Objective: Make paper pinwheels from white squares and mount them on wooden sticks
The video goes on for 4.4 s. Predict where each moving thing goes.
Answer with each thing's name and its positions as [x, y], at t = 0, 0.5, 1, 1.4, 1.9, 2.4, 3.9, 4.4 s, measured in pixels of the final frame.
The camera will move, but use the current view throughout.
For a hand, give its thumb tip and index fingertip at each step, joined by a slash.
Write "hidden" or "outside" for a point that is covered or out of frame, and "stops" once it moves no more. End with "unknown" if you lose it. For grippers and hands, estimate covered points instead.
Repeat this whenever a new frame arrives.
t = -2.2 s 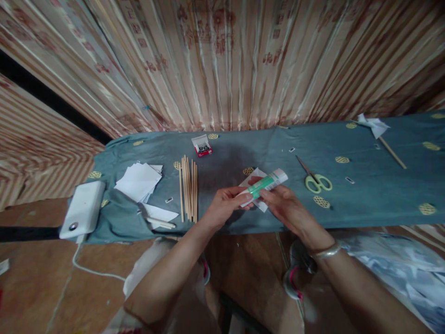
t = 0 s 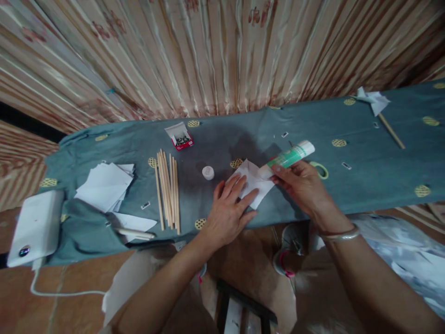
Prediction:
green and white glue stick: [287, 159] [274, 163] [266, 166] [260, 165] [259, 165] [256, 167] [257, 170] [262, 171]
white paper square with diagonal cuts: [252, 184] [246, 185] [244, 186] [243, 183] [243, 181] [242, 180] [244, 179] hidden
right hand: [273, 167]/[274, 167] [258, 177]/[265, 173] [252, 180]/[261, 172] [249, 181]/[257, 173] [248, 181]/[257, 173] [246, 183]/[254, 176] [248, 185]/[253, 175] [252, 187]/[256, 177]

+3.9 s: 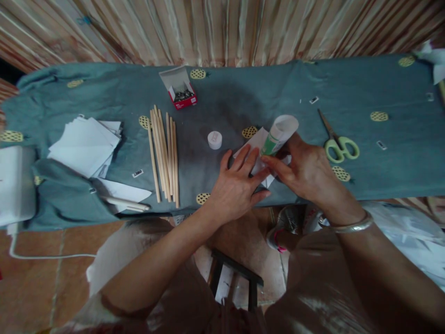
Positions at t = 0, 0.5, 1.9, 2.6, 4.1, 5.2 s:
green and white glue stick: [277, 138] [283, 140] [279, 141] [332, 127] [279, 145] [214, 137]
white glue stick cap: [215, 140] [215, 140] [215, 140] [217, 141] [244, 153] [196, 147]
white paper square with diagonal cuts: [259, 150] hidden [261, 154] [266, 157] stops
right hand: [263, 156]/[269, 146] [268, 160]/[273, 148] [268, 161]/[272, 149] [340, 115]/[323, 130] [293, 138]/[289, 143] [287, 170]/[275, 163]

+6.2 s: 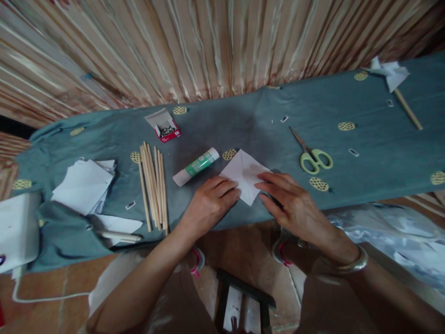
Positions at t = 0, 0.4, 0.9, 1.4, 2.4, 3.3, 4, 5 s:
white paper square with diagonal cuts: [245, 175] [247, 182] [246, 185] [247, 184] [247, 183] [246, 182] [251, 185] [244, 188]
left hand: [237, 199]/[241, 193] [241, 202]/[245, 198] [245, 210]/[252, 202] [245, 206]/[252, 202] [243, 202]/[251, 199] [243, 202]/[250, 199] [244, 203]/[249, 199] [250, 214]/[252, 208]
right hand: [263, 197]/[255, 187] [256, 201]/[253, 193] [255, 199]/[253, 202] [256, 198]/[254, 200] [258, 197]/[255, 201] [261, 200]/[246, 193] [272, 189]/[261, 170] [269, 205]/[255, 193]

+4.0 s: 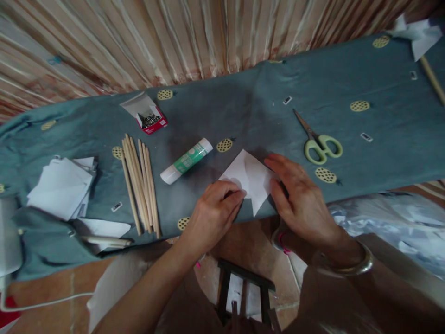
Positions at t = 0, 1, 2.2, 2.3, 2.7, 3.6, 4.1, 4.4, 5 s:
white paper square with diagonal cuts: [249, 180] [242, 184] [240, 187] [240, 186] stops
left hand: [242, 201]/[247, 196] [249, 213]/[251, 206] [240, 218]/[244, 210] [240, 218]/[248, 207] [243, 219]/[248, 212] stops
right hand: [272, 184]/[261, 163] [269, 203]/[254, 190] [254, 202]/[252, 205] [254, 201]/[251, 205] [252, 199]/[251, 203] [254, 200]/[250, 200] [254, 199]/[247, 197] [253, 202]/[243, 196] [247, 209]/[233, 198]

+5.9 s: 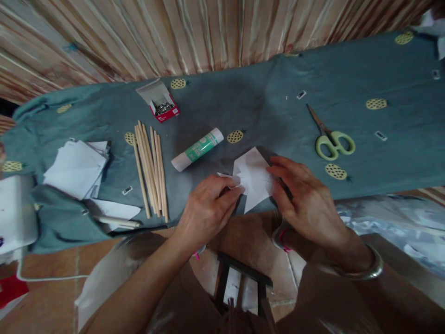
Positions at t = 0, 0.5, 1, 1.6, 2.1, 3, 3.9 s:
left hand: [237, 197]/[243, 191] [253, 209]/[256, 201] [240, 205]/[243, 201] [246, 214]/[256, 201] [249, 215]/[256, 205] [249, 214]/[256, 205] [252, 211]/[254, 206]
right hand: [276, 185]/[263, 173] [279, 190]/[266, 178] [276, 203]/[264, 197] [260, 190]/[256, 192] [256, 190]/[256, 189] [254, 190]/[254, 188] [255, 200]/[241, 189]

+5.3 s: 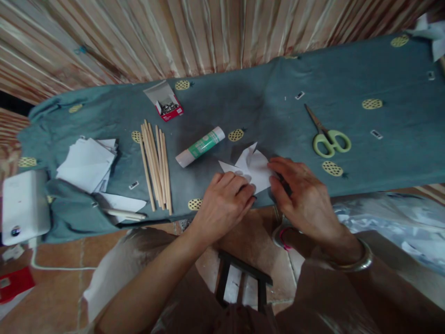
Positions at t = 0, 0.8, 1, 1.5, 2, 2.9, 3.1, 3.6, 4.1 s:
left hand: [256, 197]/[254, 191] [244, 197]/[244, 194] [246, 199]/[248, 194] [252, 208]/[260, 198] [250, 205]/[259, 196] stops
right hand: [274, 179]/[266, 166] [273, 193]/[268, 193] [271, 194]/[267, 194] [265, 187]/[263, 189] [261, 183]/[258, 186] stops

